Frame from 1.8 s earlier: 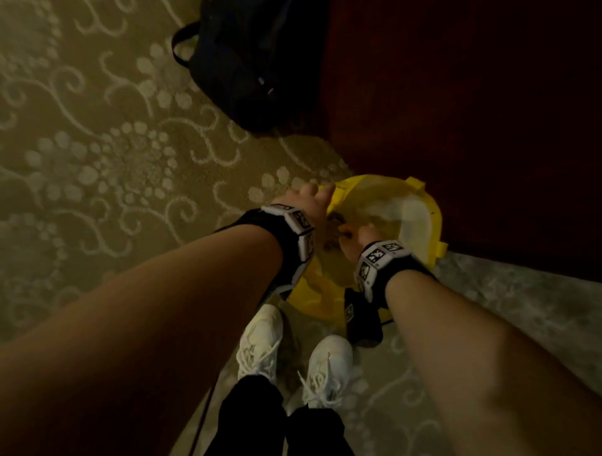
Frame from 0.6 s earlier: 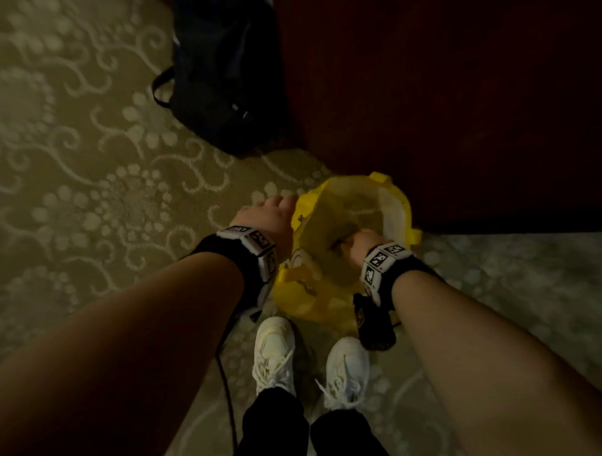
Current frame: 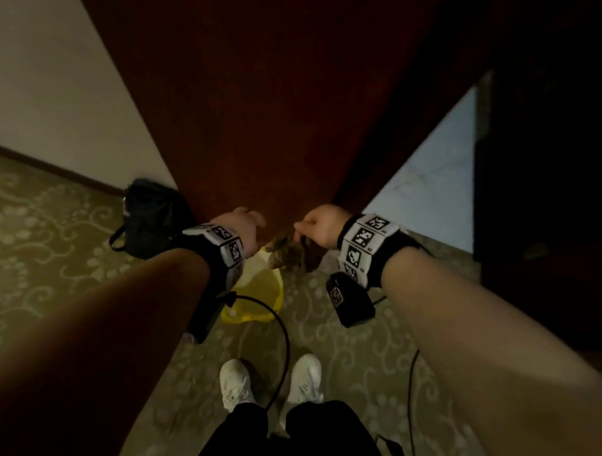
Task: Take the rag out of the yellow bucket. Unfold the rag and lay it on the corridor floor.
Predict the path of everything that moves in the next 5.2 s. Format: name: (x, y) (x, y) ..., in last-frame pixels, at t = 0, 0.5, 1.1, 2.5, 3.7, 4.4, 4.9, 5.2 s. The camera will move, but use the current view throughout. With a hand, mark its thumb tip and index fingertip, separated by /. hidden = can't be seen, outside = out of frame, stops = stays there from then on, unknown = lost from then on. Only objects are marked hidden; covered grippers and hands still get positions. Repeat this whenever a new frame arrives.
brown-grey striped rag: (292, 252) (496, 302) outside outside outside (570, 5) (540, 29) (531, 26)
left hand: (262, 237)/(263, 221) (447, 272)/(434, 255) (592, 283)/(556, 268) outside (586, 61)/(576, 37) (550, 29)/(539, 15) (519, 34)/(508, 34) (520, 11)/(509, 18)
right hand: (293, 221)/(296, 239) (540, 263)/(546, 264) outside outside outside outside outside/(562, 12) (571, 5)/(558, 17)

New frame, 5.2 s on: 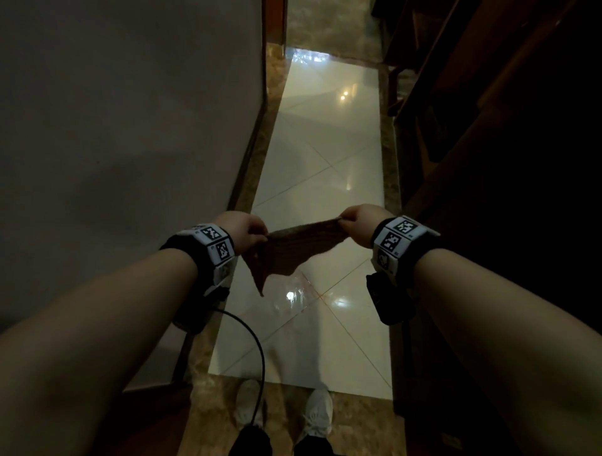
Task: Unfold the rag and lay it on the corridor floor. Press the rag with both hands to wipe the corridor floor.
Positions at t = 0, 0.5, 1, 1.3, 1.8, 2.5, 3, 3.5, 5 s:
brown-grey striped rag: (293, 247) (282, 281) (257, 320) (256, 312) (254, 318) (253, 306) (253, 278) (254, 268) (282, 308)
left hand: (266, 234)/(265, 232) (241, 270)/(240, 267) (238, 306)/(236, 305) (238, 313)/(237, 314) (246, 329)/(245, 311) (253, 317)/(243, 299) (253, 288)/(246, 269) (254, 285)/(248, 263) (277, 324)/(279, 297)
right hand: (340, 217)/(337, 221) (306, 269)/(306, 271) (280, 304)/(281, 307) (275, 317)/(276, 318) (263, 330)/(258, 313) (254, 315)/(251, 303) (249, 286)/(251, 275) (252, 278)/(252, 265) (279, 323)/(283, 308)

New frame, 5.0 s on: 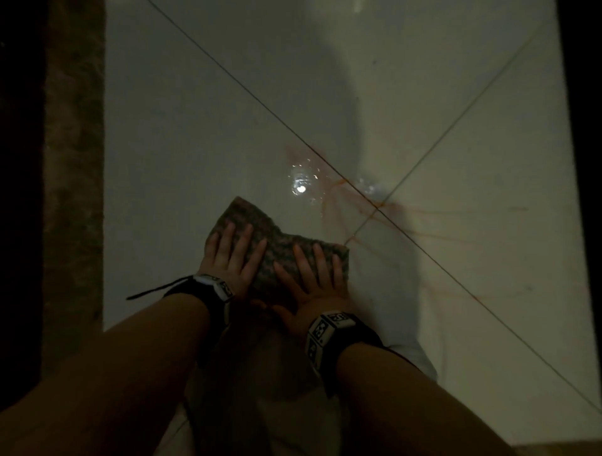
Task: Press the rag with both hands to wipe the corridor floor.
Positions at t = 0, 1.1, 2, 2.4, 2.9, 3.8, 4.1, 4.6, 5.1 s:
brown-grey striped rag: (275, 260) (263, 154) (311, 72) (331, 80) (337, 167) (339, 275) (340, 275) (364, 297) (429, 290)
left hand: (269, 304)/(263, 229) (268, 192)/(247, 132) (320, 103)/(291, 52) (333, 111)/(313, 57) (338, 201)/(325, 138) (330, 290)/(322, 225) (344, 301)/(324, 228) (365, 332)/(343, 257) (431, 318)/(417, 243)
right hand: (273, 306)/(278, 260) (263, 180)/(263, 139) (314, 94)/(315, 53) (330, 102)/(336, 64) (333, 191)/(346, 151) (362, 290)/(359, 234) (338, 304)/(347, 256) (372, 327)/(369, 274) (431, 318)/(443, 265)

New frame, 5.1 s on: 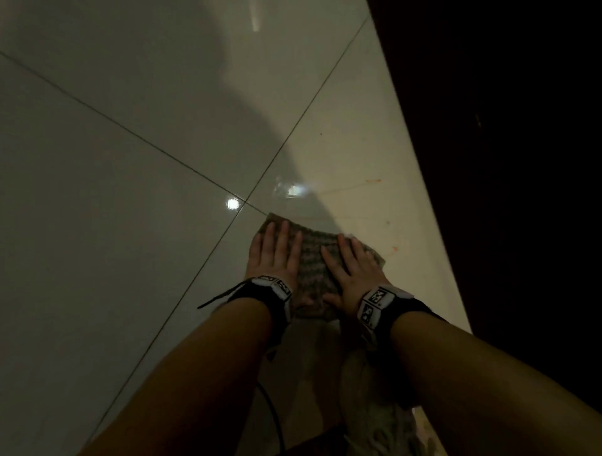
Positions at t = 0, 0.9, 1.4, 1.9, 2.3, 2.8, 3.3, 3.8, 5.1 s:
brown-grey striped rag: (313, 269) (353, 216) (304, 202) (286, 286) (275, 343) (315, 343) (412, 316) (414, 328) (245, 391)
left hand: (318, 295)/(293, 228) (355, 245)/(329, 185) (308, 231)/(278, 171) (282, 310)/(258, 245) unknown
right hand: (320, 295)/(323, 243) (345, 238)/(389, 186) (299, 226)/(337, 167) (274, 307)/(327, 258) (261, 368)/(321, 315) (301, 366)/(358, 314) (388, 329)/(449, 311) (387, 345)/(442, 322) (243, 447)/(247, 351)

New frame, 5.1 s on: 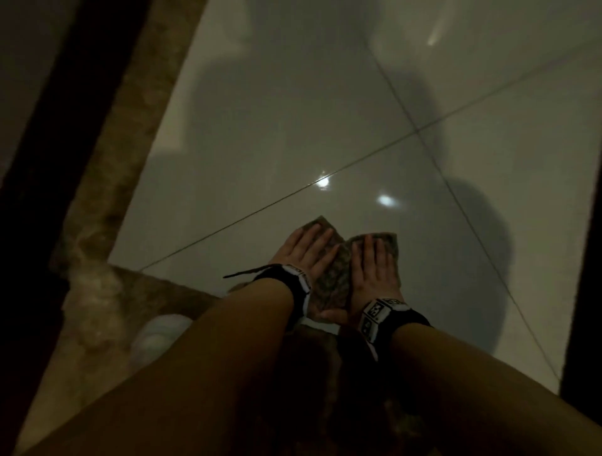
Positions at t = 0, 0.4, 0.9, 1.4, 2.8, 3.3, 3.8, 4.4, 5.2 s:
brown-grey striped rag: (337, 271) (291, 255) (191, 217) (199, 208) (492, 149) (512, 146) (525, 88) (534, 54) (490, 22)
left hand: (326, 293)/(336, 241) (284, 288)/(281, 231) (204, 241)/(178, 195) (207, 239)/(187, 191) (485, 172)/(484, 106) (492, 159)/(507, 108) (511, 104)/(516, 49) (527, 84)/(526, 19) (469, 45)/outside
right hand: (315, 308)/(358, 240) (282, 293)/(297, 216) (193, 243)/(195, 174) (194, 233)/(221, 165) (473, 170)/(530, 141) (518, 139)/(535, 137) (516, 85)/(550, 70) (522, 55)/(556, 31) (475, 19)/(510, 5)

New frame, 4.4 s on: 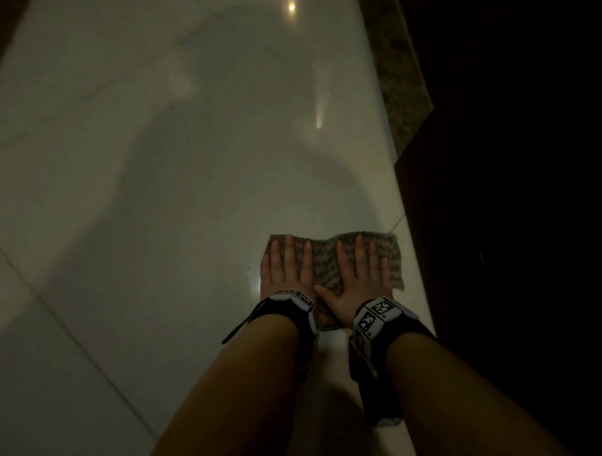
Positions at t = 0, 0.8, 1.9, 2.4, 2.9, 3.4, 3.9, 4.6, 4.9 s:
brown-grey striped rag: (327, 275) (267, 256) (135, 245) (260, 241) (152, 266) (66, 319) (161, 409) outside outside
left hand: (335, 312)/(304, 240) (256, 283)/(251, 221) (152, 281)/(107, 218) (264, 275)/(238, 208) (152, 305)/(132, 234) (80, 354)/(32, 283) outside/(127, 375) outside outside
right hand: (314, 284)/(341, 239) (244, 267)/(281, 230) (120, 259)/(143, 209) (244, 250)/(279, 213) (129, 282)/(169, 233) (47, 343)/(80, 282) (148, 440)/(173, 360) outside outside

